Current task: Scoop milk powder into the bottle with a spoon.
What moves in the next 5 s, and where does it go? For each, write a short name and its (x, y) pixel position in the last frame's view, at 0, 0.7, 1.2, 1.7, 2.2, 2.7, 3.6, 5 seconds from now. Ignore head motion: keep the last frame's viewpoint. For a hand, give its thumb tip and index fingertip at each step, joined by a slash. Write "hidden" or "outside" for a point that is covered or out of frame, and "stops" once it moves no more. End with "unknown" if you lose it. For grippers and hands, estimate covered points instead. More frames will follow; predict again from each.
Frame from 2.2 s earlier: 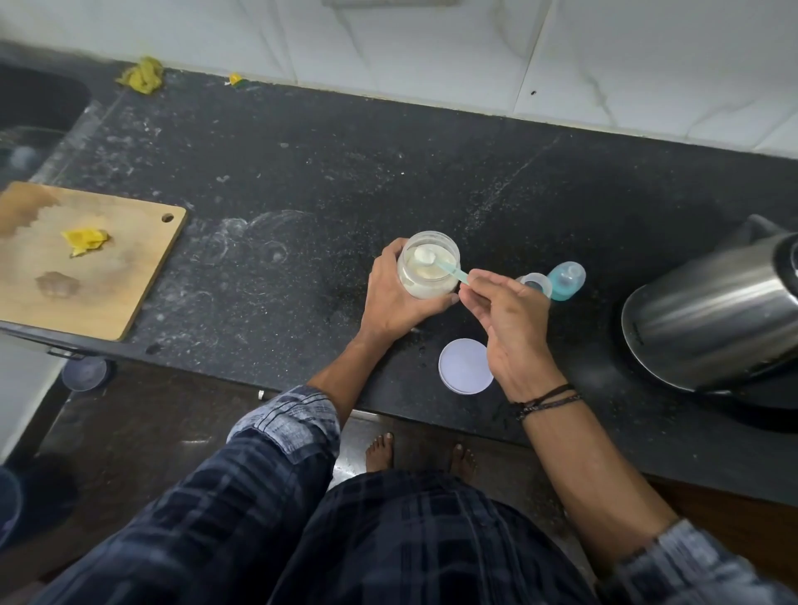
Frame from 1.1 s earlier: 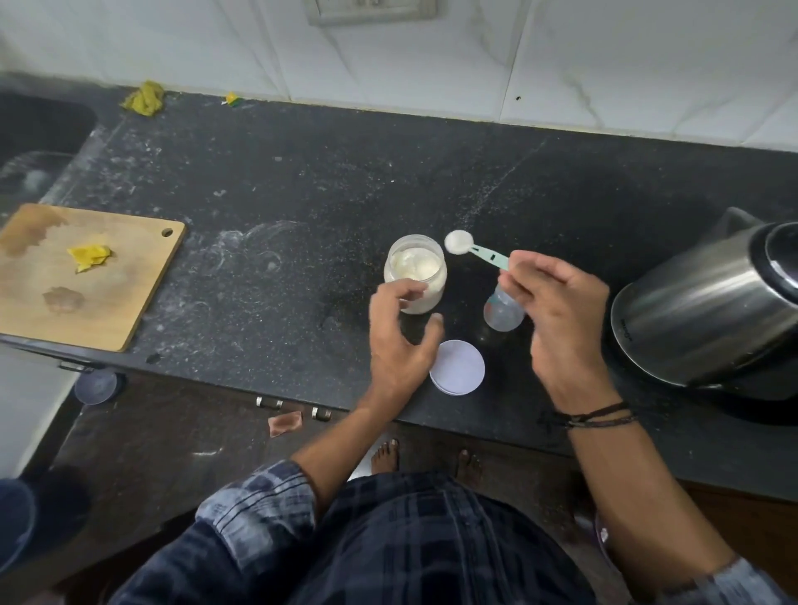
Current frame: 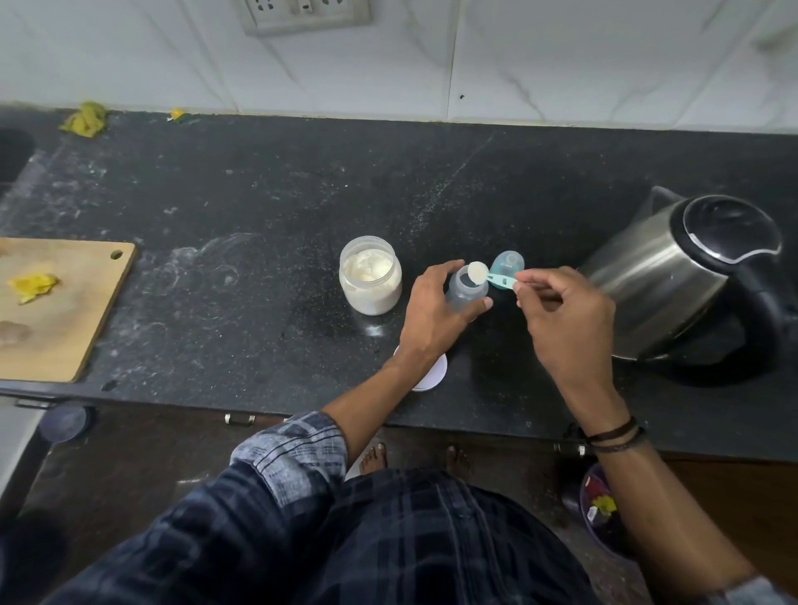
mint green measuring spoon: (494, 278) (477, 285) (479, 285) (479, 286) (486, 286) (495, 280) (382, 255) (370, 268)
left hand: (485, 300)/(458, 264) (485, 301)/(462, 270) (488, 300)/(464, 270) (487, 303)/(463, 273) (484, 306)/(459, 274) (480, 310)/(447, 266) (377, 300)/(322, 252) (424, 295)/(426, 274)
right hand: (522, 282)/(520, 272) (507, 299)/(502, 291) (506, 303)/(502, 297) (507, 303)/(502, 296) (513, 296)/(510, 289) (520, 294)/(527, 283) (408, 255)/(404, 247) (502, 258)/(492, 258)

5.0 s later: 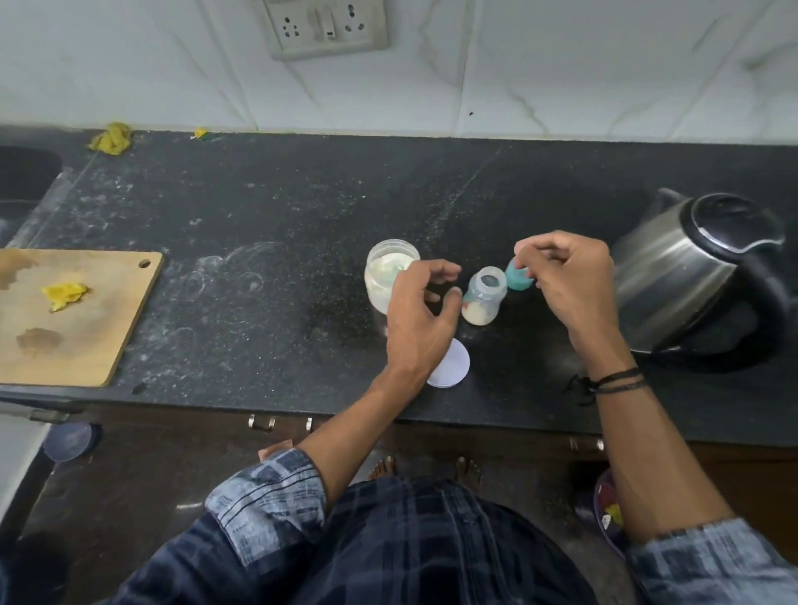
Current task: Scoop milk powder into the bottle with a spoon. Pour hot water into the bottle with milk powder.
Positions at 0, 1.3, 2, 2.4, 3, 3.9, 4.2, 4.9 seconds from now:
small clear baby bottle: (484, 296) (484, 296) (484, 296) (484, 296) (490, 287) (488, 276) (485, 273) (481, 274)
steel electric kettle with black handle: (686, 277) (695, 272) (686, 278) (668, 296) (642, 293) (616, 279) (612, 279) (607, 276)
left hand: (451, 291)/(454, 270) (616, 296)/(630, 273) (550, 294)/(552, 269) (519, 311)/(464, 260) (509, 307)/(486, 270) (502, 297)/(484, 251) (497, 295)/(479, 250) (493, 296)/(474, 251)
right hand: (524, 254)/(515, 254) outside/(794, 258) (752, 264)/(787, 256) (747, 277)/(763, 245) (701, 280)/(712, 235) (655, 256)/(648, 212) (644, 254)/(637, 211) (632, 249)/(625, 207)

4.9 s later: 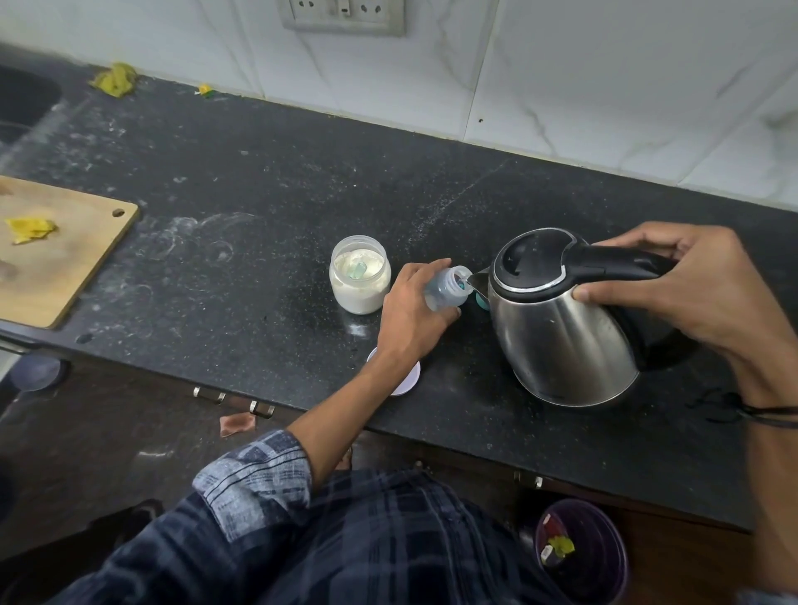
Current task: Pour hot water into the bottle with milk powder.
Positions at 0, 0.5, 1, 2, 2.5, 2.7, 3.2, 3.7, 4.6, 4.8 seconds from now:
right hand: (583, 296)/(589, 250) (582, 292)/(588, 245) (582, 287)/(584, 244) (575, 287)/(580, 243) (574, 285)/(578, 241) (574, 284)/(577, 241) (572, 281)/(575, 240) (571, 277)/(573, 237) stops

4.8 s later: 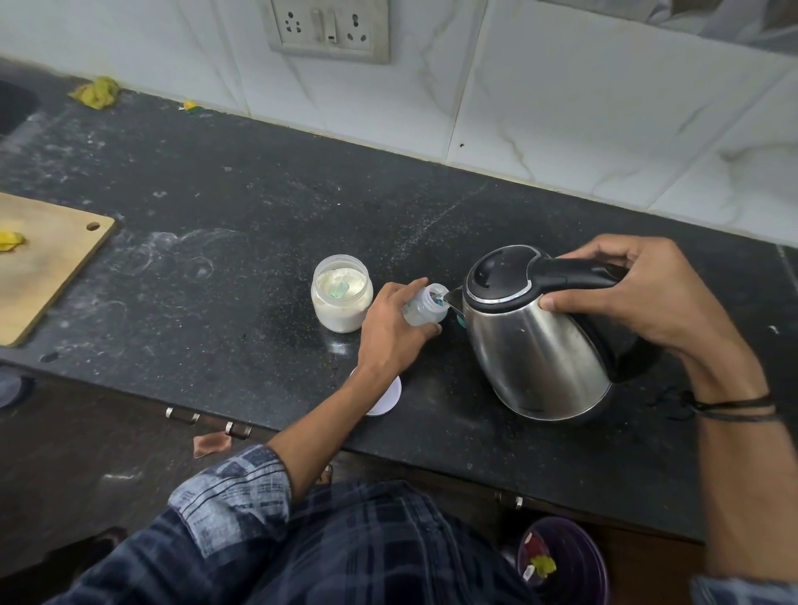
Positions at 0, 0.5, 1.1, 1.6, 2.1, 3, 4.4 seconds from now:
steel electric kettle with black handle: (534, 333) (541, 334) (551, 337) (561, 339) (548, 334) (536, 330) (535, 330)
left hand: (437, 328)/(422, 280) (443, 331)/(428, 282) (446, 328)/(431, 280) (453, 330)/(438, 282) (443, 317)/(432, 271) (437, 315)/(427, 274) (437, 319)/(426, 276)
right hand: (549, 300)/(549, 263) (554, 306)/(561, 268) (572, 309)/(576, 273) (595, 310)/(600, 277) (570, 305)/(576, 271) (546, 300)/(554, 265) (550, 296)/(554, 263)

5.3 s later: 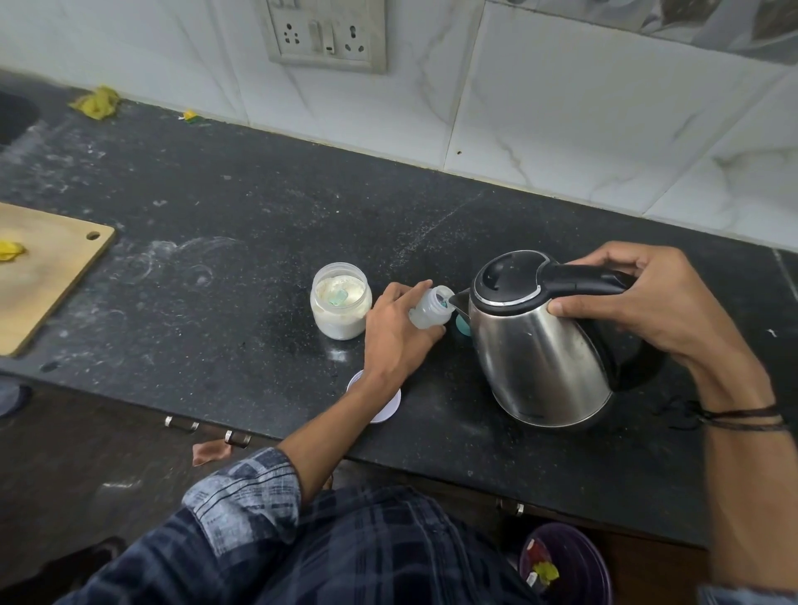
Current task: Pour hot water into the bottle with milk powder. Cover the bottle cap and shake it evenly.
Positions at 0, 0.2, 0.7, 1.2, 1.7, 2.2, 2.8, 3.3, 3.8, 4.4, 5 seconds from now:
small clear baby bottle: (431, 308) (436, 309) (441, 319) (441, 329) (441, 334) (440, 336) (440, 338) (440, 338) (440, 338) (440, 338) (436, 343)
steel electric kettle with black handle: (540, 338) (544, 341) (568, 353) (591, 359) (613, 362) (614, 368) (623, 370) stops
left hand: (442, 325)/(428, 281) (446, 327)/(433, 282) (457, 339)/(444, 298) (454, 349)/(442, 309) (455, 355)/(443, 315) (452, 359)/(430, 312) (414, 363)/(408, 317) (433, 362)/(418, 313) (442, 361)/(432, 314) (449, 353)/(438, 312) (450, 347)/(439, 311)
right hand: (556, 309)/(562, 273) (567, 317)/(573, 277) (626, 335)/(639, 303) (669, 355)/(692, 327) (680, 369)/(713, 352) (681, 383)/(715, 366) (542, 366)/(549, 358) (475, 335)/(473, 295) (481, 334)/(478, 305) (464, 320)/(457, 288) (452, 325)/(444, 292)

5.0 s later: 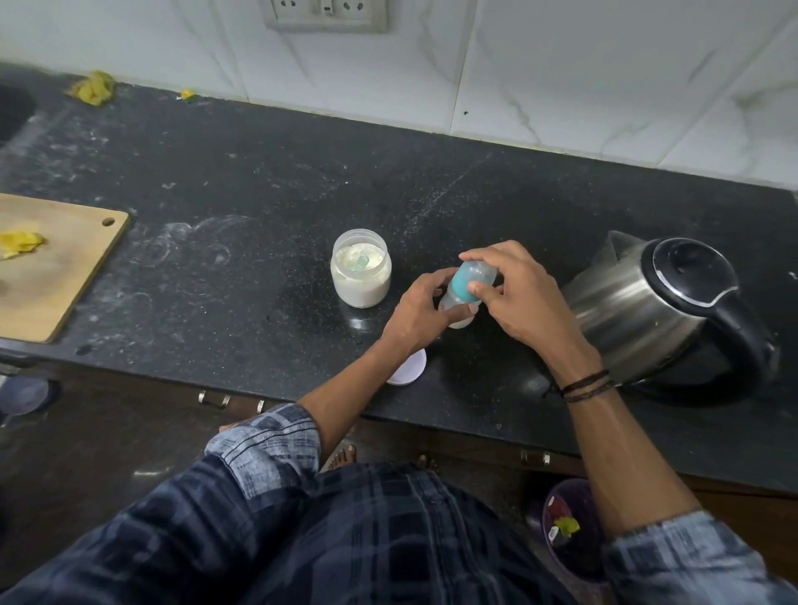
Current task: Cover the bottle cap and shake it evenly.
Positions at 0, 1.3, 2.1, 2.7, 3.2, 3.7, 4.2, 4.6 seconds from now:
right hand: (475, 283)/(465, 251) (465, 297)/(478, 245) (454, 293)/(479, 237) (462, 290)/(475, 247) (456, 286)/(476, 242) (456, 288)/(479, 242) (458, 287)/(474, 252) (456, 286)/(475, 255)

